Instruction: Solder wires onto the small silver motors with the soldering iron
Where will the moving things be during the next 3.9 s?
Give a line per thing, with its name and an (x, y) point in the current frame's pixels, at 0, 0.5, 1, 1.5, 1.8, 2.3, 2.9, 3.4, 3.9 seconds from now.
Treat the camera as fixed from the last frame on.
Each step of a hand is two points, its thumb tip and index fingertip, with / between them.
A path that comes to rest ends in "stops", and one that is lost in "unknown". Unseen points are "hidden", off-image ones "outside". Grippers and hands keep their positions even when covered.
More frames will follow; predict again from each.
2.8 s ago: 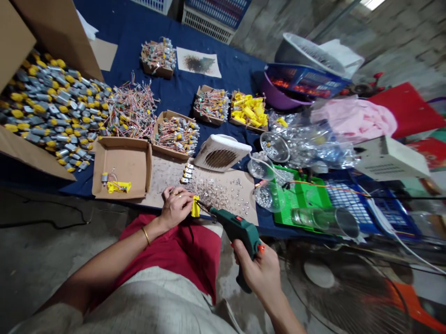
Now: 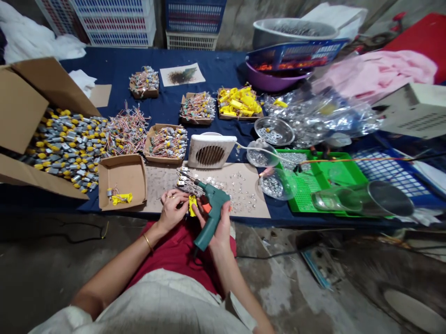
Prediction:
green soldering gun: (215, 201) (215, 203) (216, 202) (216, 202) (216, 202) (224, 205) (233, 210) (229, 210) (241, 216)
left hand: (188, 200)/(189, 202) (187, 200)/(188, 202) (187, 200)/(189, 197) (182, 199)/(188, 194) (180, 197)/(185, 192) (181, 196)/(182, 188) (181, 198)/(179, 198) (180, 196)/(182, 196) (185, 195)/(185, 199)
right hand: (228, 199)/(211, 195) (228, 200)/(211, 195) (228, 199)/(210, 195) (228, 199)/(211, 195) (228, 201)/(211, 197) (238, 205)/(219, 196) (248, 211)/(228, 201) (245, 211)/(228, 201) (258, 217)/(237, 205)

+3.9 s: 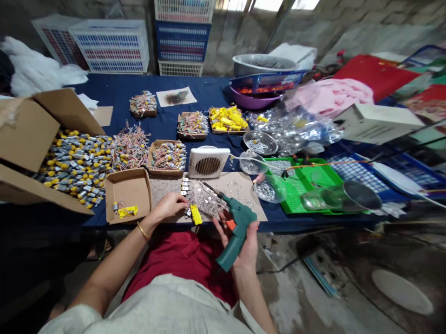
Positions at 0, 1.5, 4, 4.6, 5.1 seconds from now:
green soldering gun: (241, 220) (260, 217) hidden (224, 203) (231, 205)
yellow plastic part with wired motor: (196, 214) (164, 175) hidden hidden hidden
yellow plastic part with wired motor: (127, 212) (127, 212) (127, 212) (127, 212) (129, 196)
left hand: (188, 205)/(188, 208) (161, 169)/(159, 173) (177, 148)/(178, 143) (119, 205)/(123, 200) (130, 198)/(128, 196)
right hand: (256, 219)/(236, 210) (273, 215)/(252, 208) unknown

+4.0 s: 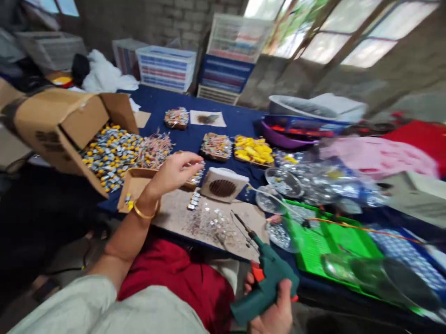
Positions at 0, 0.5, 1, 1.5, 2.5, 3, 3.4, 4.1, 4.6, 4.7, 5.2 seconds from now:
green soldering gun: hidden (229, 230) (236, 234) (243, 239) (261, 268) (254, 258) (249, 256) (246, 252) (248, 251) (248, 250) (226, 227)
yellow plastic part with wired motor: (130, 205) (130, 205) (142, 193) (139, 173) (199, 222) (199, 220) (199, 221) (199, 221) (200, 223) (201, 223) (194, 229)
left hand: (200, 163)/(201, 158) (131, 198)/(135, 194) (142, 194)/(140, 193) (142, 177)/(139, 176) (201, 223)/(196, 223) (184, 234)/(185, 220) (180, 224)/(186, 215) (187, 224)/(191, 222) (192, 225)/(203, 224) (194, 227)/(201, 222) (195, 224)/(194, 219)

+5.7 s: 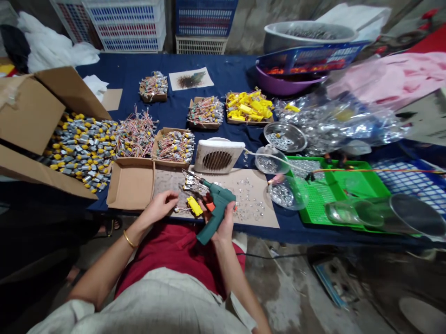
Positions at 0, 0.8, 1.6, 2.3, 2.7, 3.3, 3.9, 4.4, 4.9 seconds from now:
green soldering gun: (220, 199) (220, 199) (217, 191) (228, 206) (251, 216) (242, 213) stops
left hand: (178, 200)/(180, 197) (185, 200)/(185, 203) (189, 198)/(191, 200) stops
right hand: (234, 200)/(217, 194) (233, 200)/(217, 193) (232, 191)/(216, 186) (240, 207)/(223, 201) (261, 215)/(241, 218) (249, 208)/(235, 222) (247, 208)/(231, 221) (242, 210)/(231, 223) (244, 212)/(235, 226)

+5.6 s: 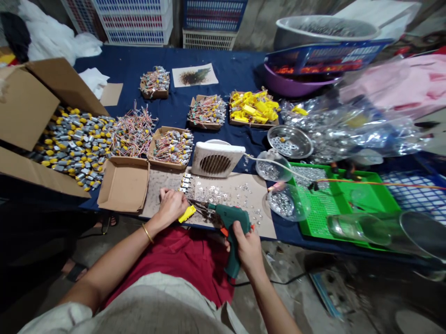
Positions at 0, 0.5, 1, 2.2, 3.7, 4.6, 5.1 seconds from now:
green soldering gun: (233, 221) (232, 221) (240, 222) (214, 207) (211, 204) (216, 209) (218, 210)
left hand: (184, 200)/(183, 204) (184, 200)/(183, 203) (183, 200)/(184, 203) (182, 207)/(183, 208) stops
right hand: (233, 220)/(227, 236) (233, 221)/(227, 235) (248, 220)/(230, 226) (228, 207)/(210, 201) (225, 205)/(206, 199) (231, 212)/(214, 203) (232, 211)/(215, 202)

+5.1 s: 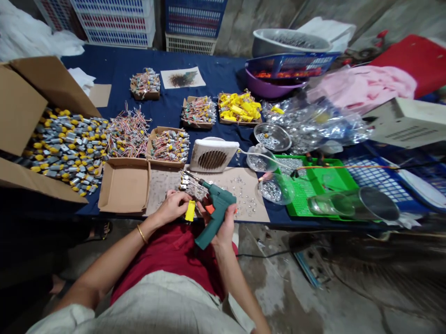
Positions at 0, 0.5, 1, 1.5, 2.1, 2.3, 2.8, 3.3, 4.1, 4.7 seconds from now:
green soldering gun: (221, 201) (218, 203) (219, 204) (220, 205) (221, 205) (220, 205) (220, 205) (222, 208) (251, 238) (245, 235)
right hand: (234, 201)/(218, 195) (232, 205)/(215, 198) (233, 206)/(216, 198) (235, 206)/(216, 199) (235, 206)/(216, 199) (234, 206)/(215, 200) (234, 206)/(216, 199) (235, 207)/(216, 201) (253, 239)/(251, 252) (244, 241)/(250, 253)

